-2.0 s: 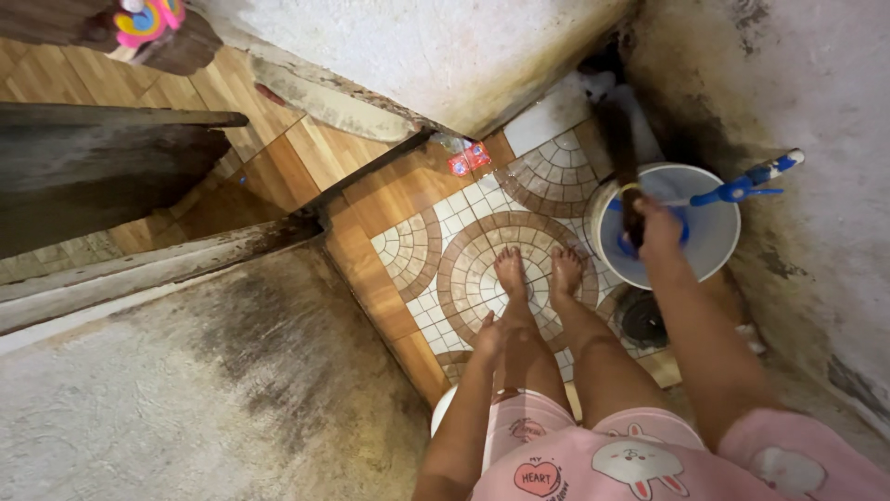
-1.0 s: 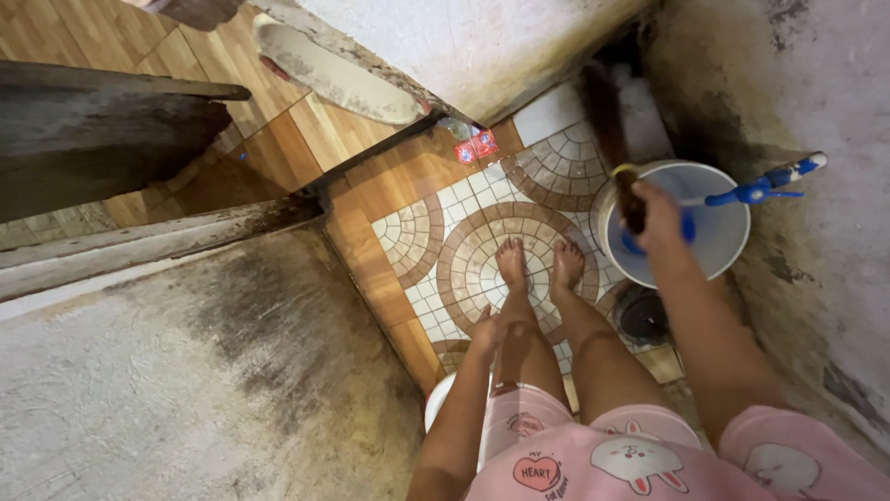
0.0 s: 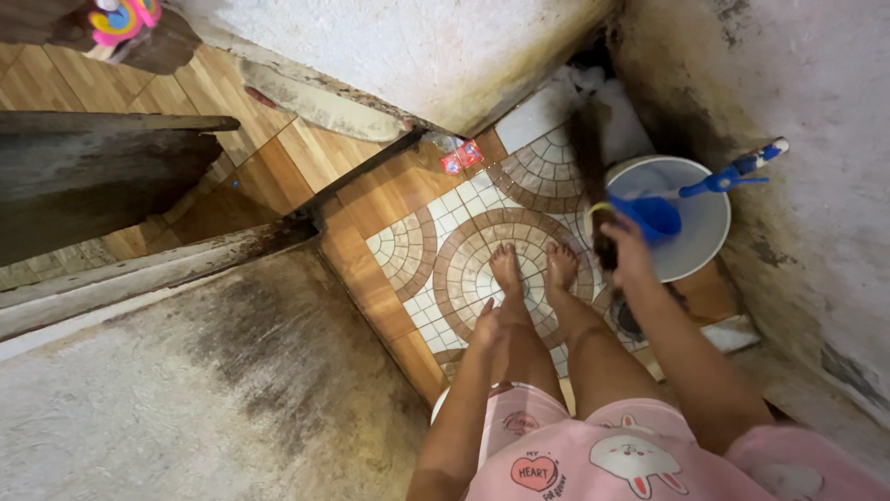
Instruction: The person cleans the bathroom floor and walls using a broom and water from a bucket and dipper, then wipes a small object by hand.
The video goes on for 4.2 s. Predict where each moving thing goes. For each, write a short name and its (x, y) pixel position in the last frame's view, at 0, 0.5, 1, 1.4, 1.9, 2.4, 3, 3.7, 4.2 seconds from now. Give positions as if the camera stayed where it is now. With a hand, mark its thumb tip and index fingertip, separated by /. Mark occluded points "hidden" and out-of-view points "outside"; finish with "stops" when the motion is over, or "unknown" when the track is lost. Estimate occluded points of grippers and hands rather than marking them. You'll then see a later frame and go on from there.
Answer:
stick broom with yellow band: (592, 178) (487, 248) (564, 209) (495, 234) (463, 211) (452, 212) (454, 278) (467, 296) (490, 304)
left hand: (502, 301)/(496, 289) (512, 264)/(505, 255) (563, 251)/(552, 234) (490, 257)/(506, 257) (471, 251)/(474, 236) (463, 254)/(467, 237) (471, 301)/(470, 287) (484, 294)/(504, 298) (506, 301)/(527, 301)
right hand: (603, 226)/(614, 212) (516, 265)/(510, 256) (571, 260)/(575, 243) (505, 271)/(508, 257) (480, 256)/(485, 236) (468, 255)/(473, 236) (477, 306)/(472, 295) (492, 309)/(486, 311) (513, 313)/(508, 320)

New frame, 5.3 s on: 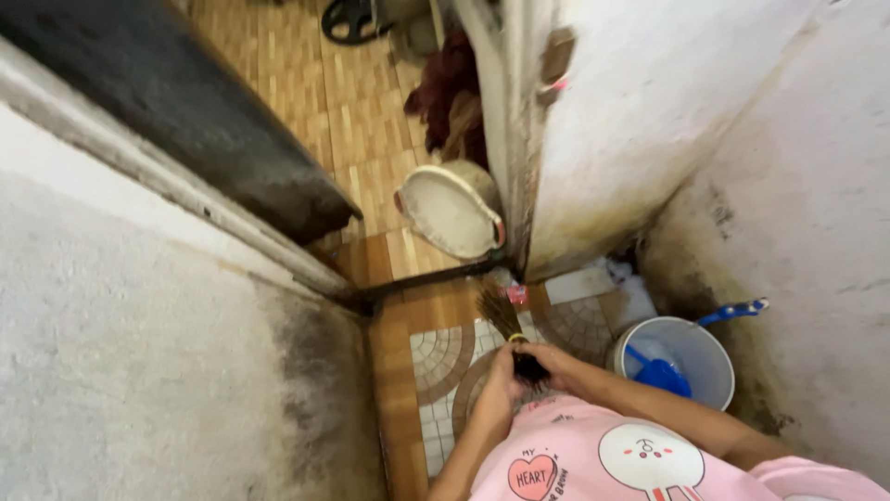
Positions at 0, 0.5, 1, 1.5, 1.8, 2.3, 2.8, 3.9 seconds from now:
stick broom with yellow band: (508, 327) (466, 346) (443, 341) (447, 346) (432, 352) (455, 339) (477, 340) (476, 275)
left hand: (516, 336)/(533, 338) (464, 367)/(465, 357) (431, 352)/(438, 345) (439, 352)/(436, 347) (435, 358)/(421, 353) (455, 351)/(451, 346) (484, 351)/(470, 342) (500, 227)/(510, 226)
right hand: (517, 344)/(512, 352) (462, 377)/(457, 386) (430, 359)/(427, 370) (436, 361)/(431, 364) (435, 366)/(431, 356) (447, 354)/(445, 345) (482, 362)/(480, 350) (522, 294)/(521, 291)

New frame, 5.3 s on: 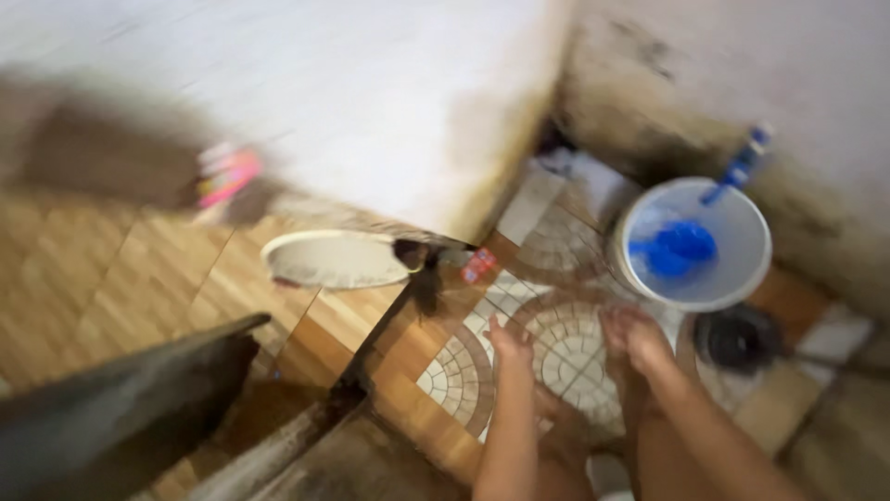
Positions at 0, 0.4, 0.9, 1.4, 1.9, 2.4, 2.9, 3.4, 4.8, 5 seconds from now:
blue plastic water dipper: (676, 248) (676, 248) (676, 248) (676, 248) (677, 249) (704, 294) (788, 359) outside outside (854, 289)
left hand: (487, 315)/(488, 327) (577, 299)/(570, 301) (661, 259)/(640, 246) (640, 263)/(633, 247) (663, 270)/(644, 273) (681, 335)/(669, 318) (763, 407)/(781, 376) outside outside outside
right hand: (614, 311)/(609, 300) (699, 293)/(693, 290) (700, 257)/(694, 261) (656, 257)/(650, 263) (664, 265)/(655, 266) (746, 320)/(735, 315) (781, 394)/(780, 405) outside outside outside

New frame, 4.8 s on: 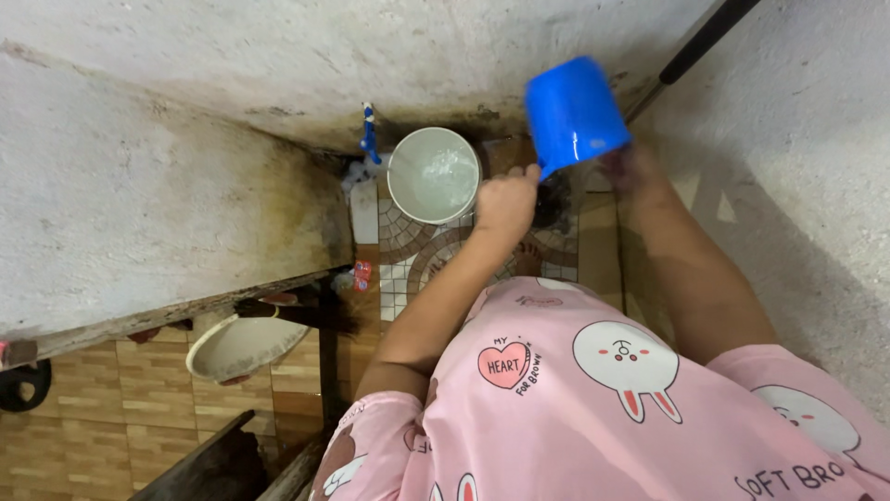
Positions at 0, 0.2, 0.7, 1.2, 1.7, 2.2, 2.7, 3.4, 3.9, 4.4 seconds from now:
blue plastic water dipper: (573, 117) (492, 146) (437, 165) (433, 180) stops
long-handled mop with round dark head: (552, 203) (552, 203) (513, 194) (494, 213) (471, 241) (359, 321) (319, 327) (318, 312) (294, 332) (264, 343)
left hand: (524, 187)/(527, 180) (481, 190)/(477, 186) (440, 167)/(416, 157) (525, 167)/(487, 111) (423, 315)/(420, 302) (290, 390)/(289, 377) outside/(267, 493) outside outside (276, 467)/(255, 458)
right hand: (615, 129)/(608, 137) (668, 103)/(681, 94) (729, 4)/outside (489, 174)/(484, 153) (466, 275)/(455, 257) (376, 328)/(357, 306) (354, 378)/(335, 373) (346, 424)/(352, 402) (340, 384)/(345, 383) (328, 339)/(329, 332)

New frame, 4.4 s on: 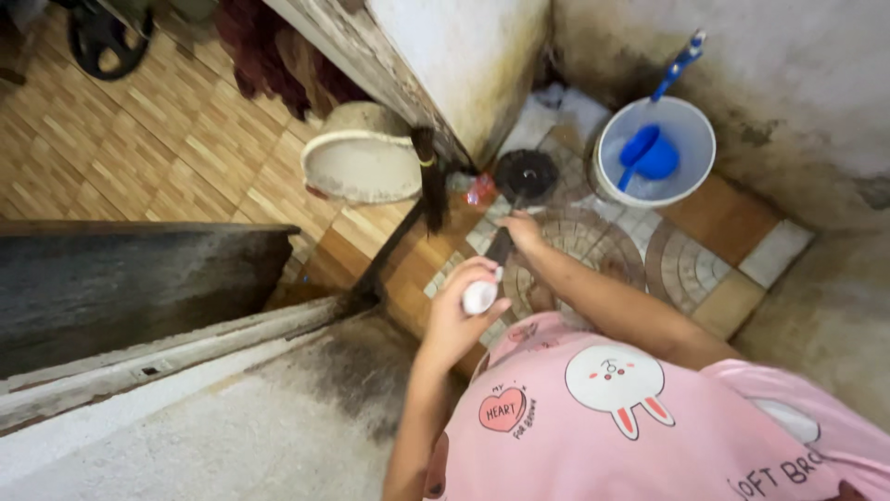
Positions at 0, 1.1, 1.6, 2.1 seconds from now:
left hand: (508, 304)/(494, 280) (596, 276)/(590, 271) (615, 291)/(608, 285) (559, 300)/(556, 293)
right hand: (500, 220)/(503, 215) (548, 244)/(543, 240) (566, 248)/(559, 246) (517, 246)/(518, 238)

